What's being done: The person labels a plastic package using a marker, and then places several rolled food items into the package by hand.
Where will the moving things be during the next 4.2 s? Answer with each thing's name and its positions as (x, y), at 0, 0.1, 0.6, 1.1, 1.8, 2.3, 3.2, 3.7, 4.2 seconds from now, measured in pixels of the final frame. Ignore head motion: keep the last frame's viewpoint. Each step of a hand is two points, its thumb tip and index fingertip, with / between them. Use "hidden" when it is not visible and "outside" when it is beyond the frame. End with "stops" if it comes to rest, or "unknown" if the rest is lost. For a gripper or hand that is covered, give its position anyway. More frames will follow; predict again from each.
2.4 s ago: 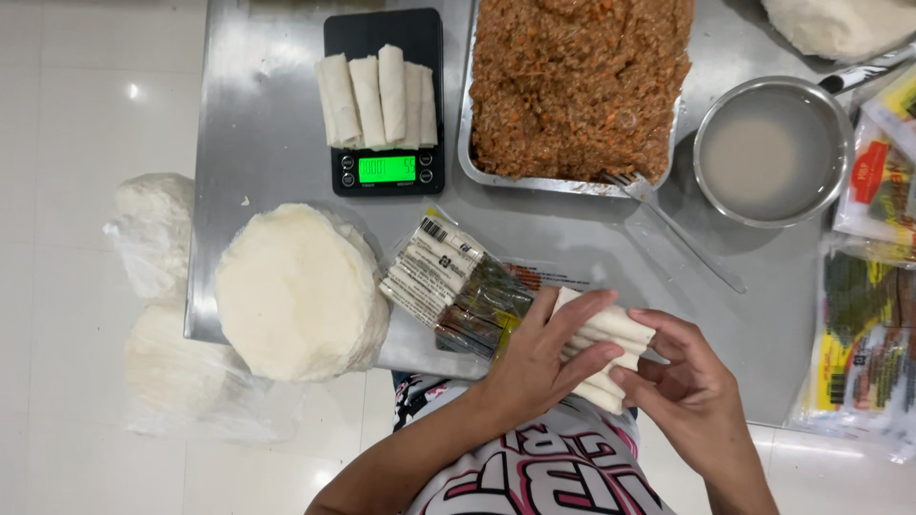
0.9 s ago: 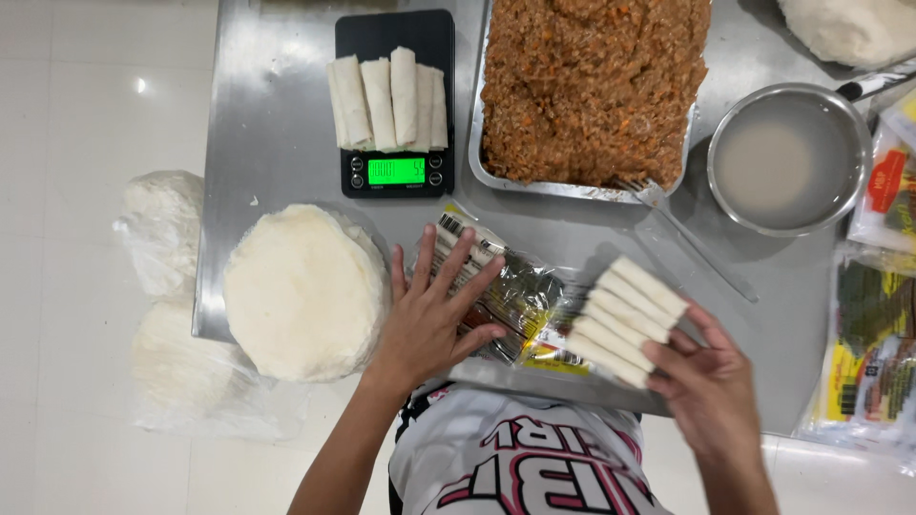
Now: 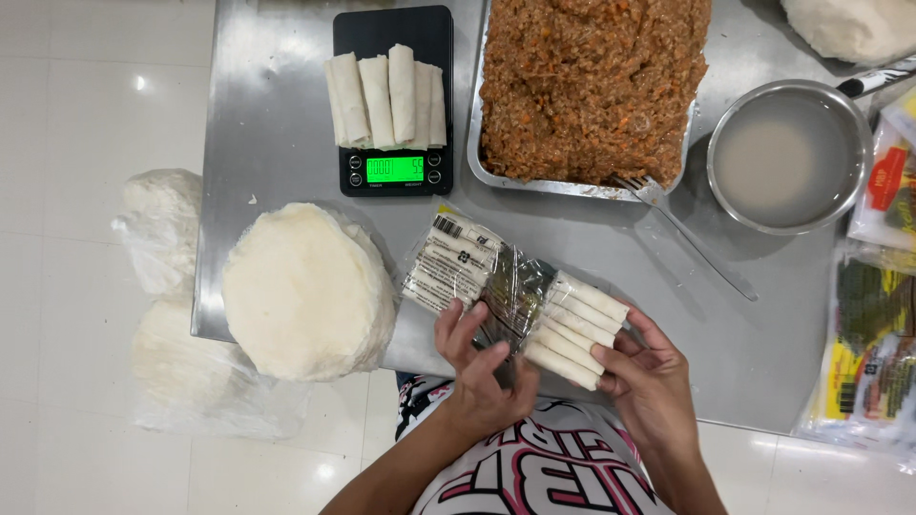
clear printed plastic package: (484, 282) (488, 285) (505, 291) (485, 274) (471, 266) (465, 323) (429, 289) hidden hidden
bunch of white spring rolls: (577, 330) (581, 316) (538, 312) (512, 288) (494, 287) (472, 344) (443, 286) hidden hidden
metal tray of meat filling: (590, 77) (590, 77) (590, 77) (590, 77) (590, 77) (590, 77) (590, 77) (590, 77) (584, 22)
left hand: (520, 357)/(506, 347) (548, 370)/(520, 330) (513, 342)/(510, 272) (568, 310)/(583, 277) (502, 350)/(502, 362) (414, 388)/(417, 374) (416, 311)/(446, 262) outside outside
right hand: (596, 351)/(617, 307) (587, 344)/(617, 297) (554, 344)/(573, 288) (592, 310)/(578, 291) (520, 352)/(510, 332) (556, 349)/(531, 320) (598, 316)/(599, 281) (614, 323)/(608, 305) (598, 194)/(603, 196)

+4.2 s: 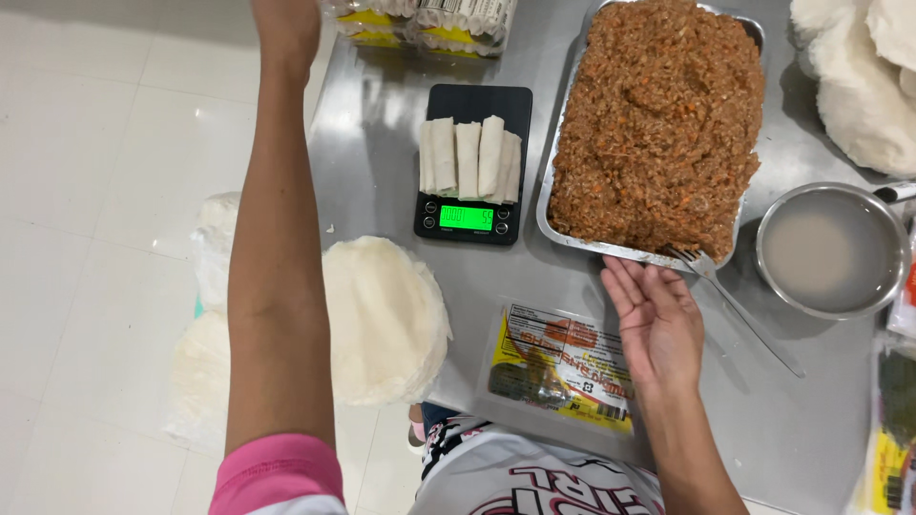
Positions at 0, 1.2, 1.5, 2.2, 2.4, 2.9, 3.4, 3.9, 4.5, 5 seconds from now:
clear printed plastic package: (561, 366) (575, 383) (571, 382) (573, 376) (562, 343) (532, 372) (523, 337) (541, 351) (506, 333) (456, 328)
stack of round white wrappers: (372, 320) (372, 320) (372, 320) (372, 320) (372, 320) (372, 320) (372, 320) (364, 321) (324, 306) (324, 306)
left hand: (305, 31)/outside (501, 331)/(522, 320) (600, 378)/(609, 315) (551, 390)/(533, 377) (503, 349)/(495, 337) (476, 344)/(474, 344) (417, 311)/(395, 285) (350, 307)/(337, 298) (427, 316)/(430, 266) (436, 215)/(458, 113)
right hand: (651, 272)/(656, 275) (651, 293)/(664, 264) (706, 434)/(710, 413) (612, 428)/(639, 349) (606, 390)/(626, 403) (600, 378)/(617, 378) (583, 355)/(587, 360) (596, 368)/(600, 375) (555, 337)/(558, 342) (492, 218)/(478, 117)

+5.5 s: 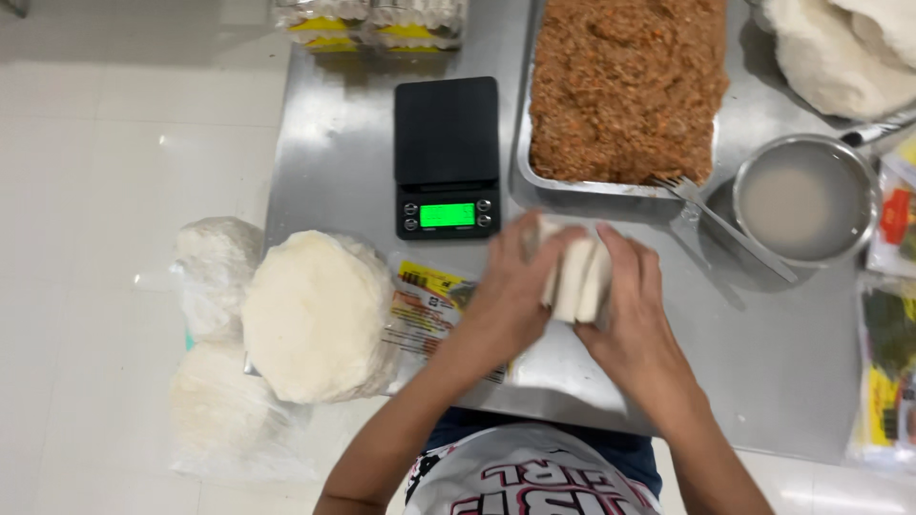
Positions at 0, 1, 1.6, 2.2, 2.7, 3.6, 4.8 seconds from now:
bunch of white spring rolls: (575, 272) (603, 327) (616, 338) (636, 340) (658, 343) (620, 323) (664, 347)
bunch of white spring rolls: (575, 266) (586, 285) stops
left hand: (542, 303)/(581, 229) (601, 339)/(589, 284) (614, 359)/(604, 310) (646, 368)/(629, 311) (611, 333)/(610, 286) (591, 314)/(590, 281) (614, 337)/(634, 313)
right hand: (581, 329)/(599, 226) (644, 363)/(659, 345) (634, 359)/(648, 299) (649, 354)/(669, 319) (648, 319)/(648, 290) (618, 302)/(620, 277) (639, 334)/(654, 304)

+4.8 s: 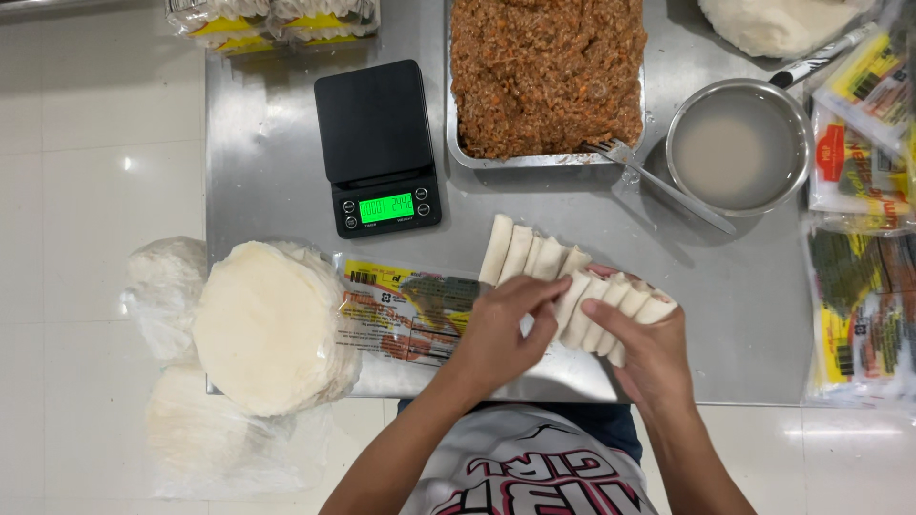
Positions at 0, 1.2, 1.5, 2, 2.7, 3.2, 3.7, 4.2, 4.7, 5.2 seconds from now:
clear printed plastic package: (409, 312) (409, 312) (409, 312) (404, 329) (401, 326) (406, 336) (397, 335) (413, 342) (414, 299) (405, 291)
bunch of white spring rolls: (611, 313) (510, 325) (500, 366) (561, 342) (480, 359) (477, 355) (468, 346) (440, 351) (424, 309) (399, 299)
left hand: (554, 311)/(571, 284) (502, 306)/(491, 272) (526, 353)/(508, 319) (440, 420)/(445, 402) (443, 389)/(442, 373) (452, 361)/(431, 306) (442, 364)/(391, 301) (457, 373)/(388, 308) (450, 353)/(446, 342) (453, 326)/(459, 331)
right hand: (576, 305)/(591, 272) (521, 348)/(548, 272) (534, 380)/(542, 296) (599, 367)/(602, 302) (501, 367)/(515, 319) (504, 367)/(518, 318) (499, 363)/(509, 315) (471, 361)/(473, 318) (489, 349)/(484, 297) (471, 334)/(460, 278)

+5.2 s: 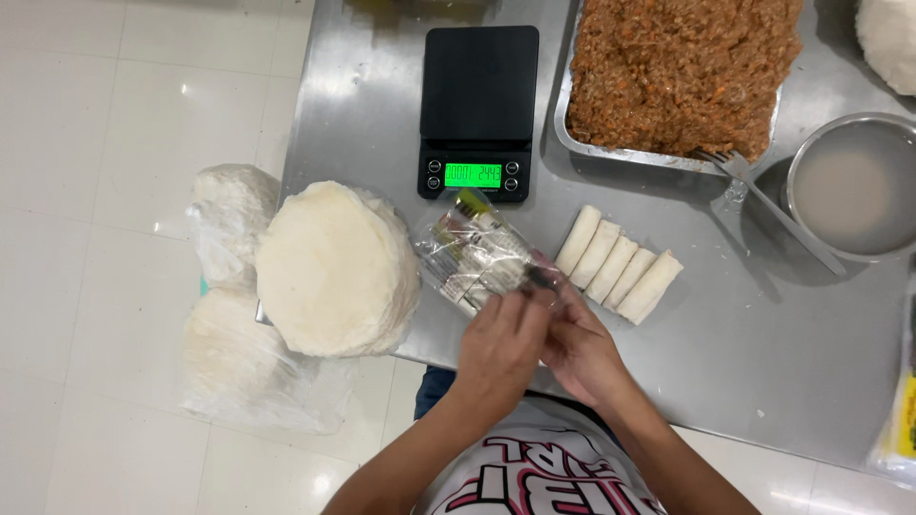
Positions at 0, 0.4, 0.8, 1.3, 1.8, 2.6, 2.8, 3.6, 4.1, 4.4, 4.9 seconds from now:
clear printed plastic package: (490, 260) (492, 298) (529, 330) (520, 307) (505, 286) (498, 281) stops
bunch of white spring rolls: (490, 266) (471, 285) (497, 307) (491, 285) (479, 255) (468, 261) stops
bunch of white spring rolls: (617, 265) (617, 265) (617, 265) (617, 265) (617, 265) (656, 282) (659, 281) (670, 300) (694, 306) (676, 308) (712, 320)
left hand: (535, 305)/(538, 312) (541, 342)/(548, 362) (496, 270)/(494, 259) (466, 272)/(469, 246) (504, 284)/(520, 240) (652, 317)/(652, 267) (664, 329)/(668, 278) (641, 313)/(639, 265) (616, 278)/(617, 238) (631, 304)/(633, 264) (636, 291)/(640, 253)
right hand: (539, 319)/(536, 260) (520, 337)/(518, 285) (563, 359)/(549, 298) (510, 360)/(508, 330) (556, 366)/(546, 349) (663, 321)/(694, 270) (665, 315)/(700, 270) (655, 285)/(658, 248) (677, 287)/(678, 259) (672, 287)/(675, 264) (682, 294)/(701, 272)

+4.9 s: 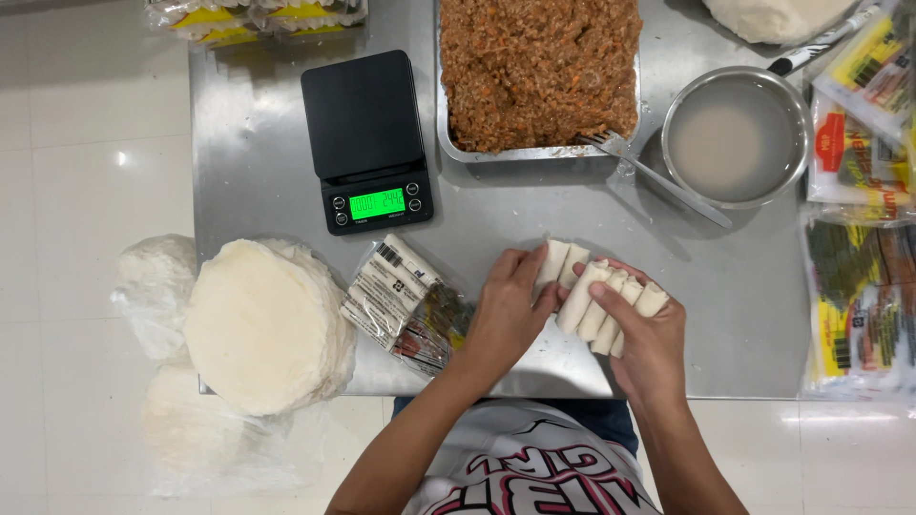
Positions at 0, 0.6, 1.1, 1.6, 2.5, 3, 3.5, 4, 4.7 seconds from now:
clear printed plastic package: (409, 305) (409, 305) (409, 305) (409, 305) (409, 305) (409, 305) (402, 314) (424, 309) (433, 309)
bunch of white spring rolls: (389, 289) (389, 289) (389, 289) (389, 289) (389, 289) (389, 289) (386, 292) (399, 293) (412, 286)
bunch of white spring rolls: (604, 303) (627, 316) (603, 300) (603, 307) (582, 312) (550, 351) (552, 376) (523, 342) (474, 324)
left hand: (549, 284)/(544, 247) (562, 297)/(575, 272) (587, 304)/(561, 241) (576, 312)/(564, 257) (543, 294)/(542, 261) (556, 346)/(544, 307) (446, 345)/(448, 351) (461, 376)/(466, 356) (455, 351)/(455, 291)
right hand: (574, 283)/(592, 256) (608, 311)/(626, 273) (596, 300)/(617, 262) (597, 302)/(611, 261) (566, 315)/(586, 285) (560, 379)/(564, 299) (577, 397)/(564, 337) (541, 359)/(547, 306) (489, 344)/(492, 290)

